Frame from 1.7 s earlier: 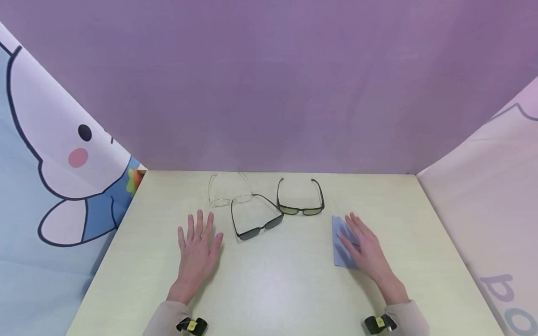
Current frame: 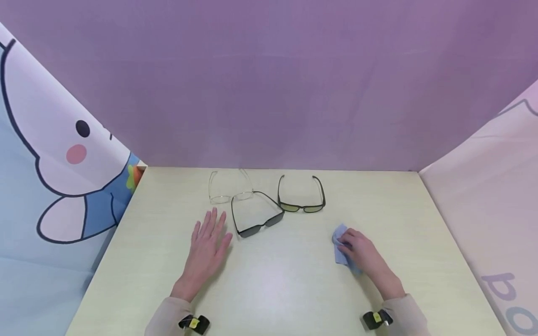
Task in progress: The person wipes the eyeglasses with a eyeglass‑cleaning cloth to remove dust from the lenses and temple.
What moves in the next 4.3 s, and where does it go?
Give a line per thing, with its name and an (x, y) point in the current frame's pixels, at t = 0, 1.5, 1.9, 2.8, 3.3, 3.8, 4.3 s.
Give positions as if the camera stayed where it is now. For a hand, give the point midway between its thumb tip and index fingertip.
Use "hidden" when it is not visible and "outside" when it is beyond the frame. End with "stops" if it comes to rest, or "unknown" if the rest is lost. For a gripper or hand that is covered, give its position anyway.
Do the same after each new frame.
thin metal-framed eyeglasses: (230, 195) (230, 195) (231, 195) (232, 193) (233, 191) (255, 193) (276, 199)
light blue cleaning cloth: (344, 246) (347, 243) (346, 243) (344, 244) (340, 241) (336, 239) (325, 231)
left hand: (226, 225) (212, 199) (210, 200) (211, 202) (215, 205) (234, 212) (256, 221)
right hand: (337, 246) (343, 235) (342, 237) (339, 237) (335, 237) (332, 231) (317, 229)

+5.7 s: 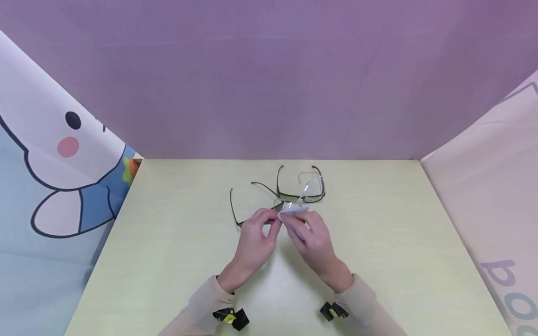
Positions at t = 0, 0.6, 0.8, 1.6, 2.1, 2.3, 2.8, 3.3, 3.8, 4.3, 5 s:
light blue cleaning cloth: (294, 217) (295, 218) (306, 213) (300, 221) (304, 219) (308, 218) (306, 219) (334, 207) (318, 208) (320, 204) (331, 199)
right hand: (286, 216) (286, 218) (294, 210) (292, 218) (294, 217) (298, 214) (296, 217) (327, 200) (311, 201) (311, 198) (319, 194)

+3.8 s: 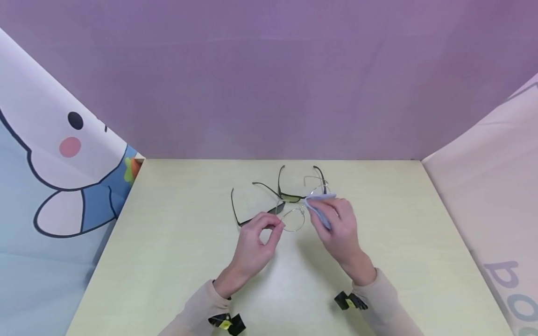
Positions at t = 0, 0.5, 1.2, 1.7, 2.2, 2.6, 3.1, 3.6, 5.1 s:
thin metal-framed eyeglasses: (303, 205) (302, 205) (303, 205) (302, 206) (301, 204) (301, 204) (301, 203) (300, 200) (307, 217)
light blue cleaning cloth: (319, 208) (322, 204) (332, 200) (333, 200) (333, 200) (337, 199) (336, 200) (322, 210) (301, 220)
right hand: (313, 202) (313, 198) (321, 194) (322, 196) (323, 196) (325, 196) (325, 197) (314, 206) (287, 218)

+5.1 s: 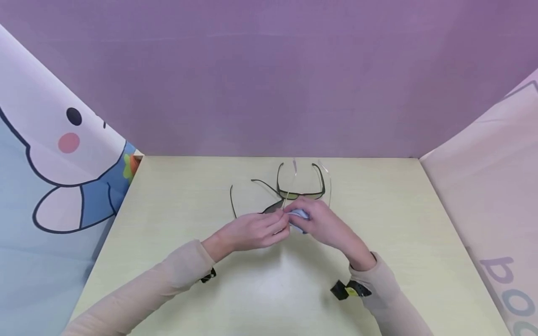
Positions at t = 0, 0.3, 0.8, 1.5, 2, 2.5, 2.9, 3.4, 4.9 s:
light blue cleaning cloth: (299, 217) (298, 216) (298, 216) (299, 216) (301, 216) (301, 216) (301, 215) (302, 215) (315, 211)
right hand: (285, 215) (286, 214) (285, 215) (286, 215) (286, 216) (287, 216) (286, 216) (286, 217) (306, 207)

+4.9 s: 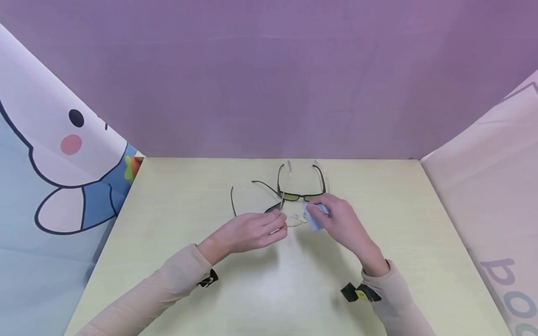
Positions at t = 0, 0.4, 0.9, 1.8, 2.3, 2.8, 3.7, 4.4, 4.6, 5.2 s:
thin metal-framed eyeglasses: (301, 215) (302, 216) (301, 217) (304, 219) (304, 219) (304, 220) (309, 225) (309, 227) stops
light blue cleaning cloth: (315, 215) (317, 217) (318, 219) (316, 222) (316, 223) (316, 223) (300, 200) (305, 209) (313, 197) (312, 198)
left hand: (276, 221) (277, 221) (275, 221) (277, 224) (277, 225) (278, 226) (284, 229) (286, 231) stops
right hand: (306, 211) (309, 217) (309, 219) (307, 223) (306, 223) (306, 224) (293, 204) (299, 200) (305, 189) (305, 190)

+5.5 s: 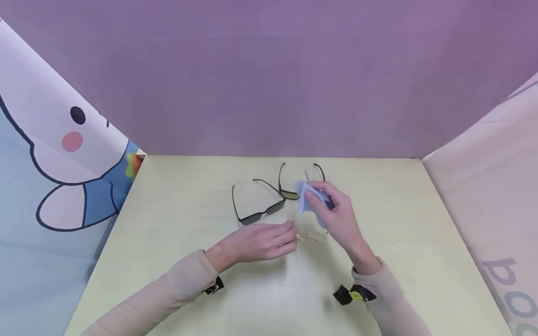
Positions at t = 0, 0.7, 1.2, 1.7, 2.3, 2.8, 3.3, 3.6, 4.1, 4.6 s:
light blue cleaning cloth: (311, 199) (304, 206) (308, 209) (346, 202) (328, 220) (325, 223) (330, 214) (335, 206) (326, 215) (327, 213)
right hand: (306, 190) (298, 201) (303, 203) (340, 200) (322, 217) (320, 220) (324, 212) (328, 204) (321, 211) (320, 210)

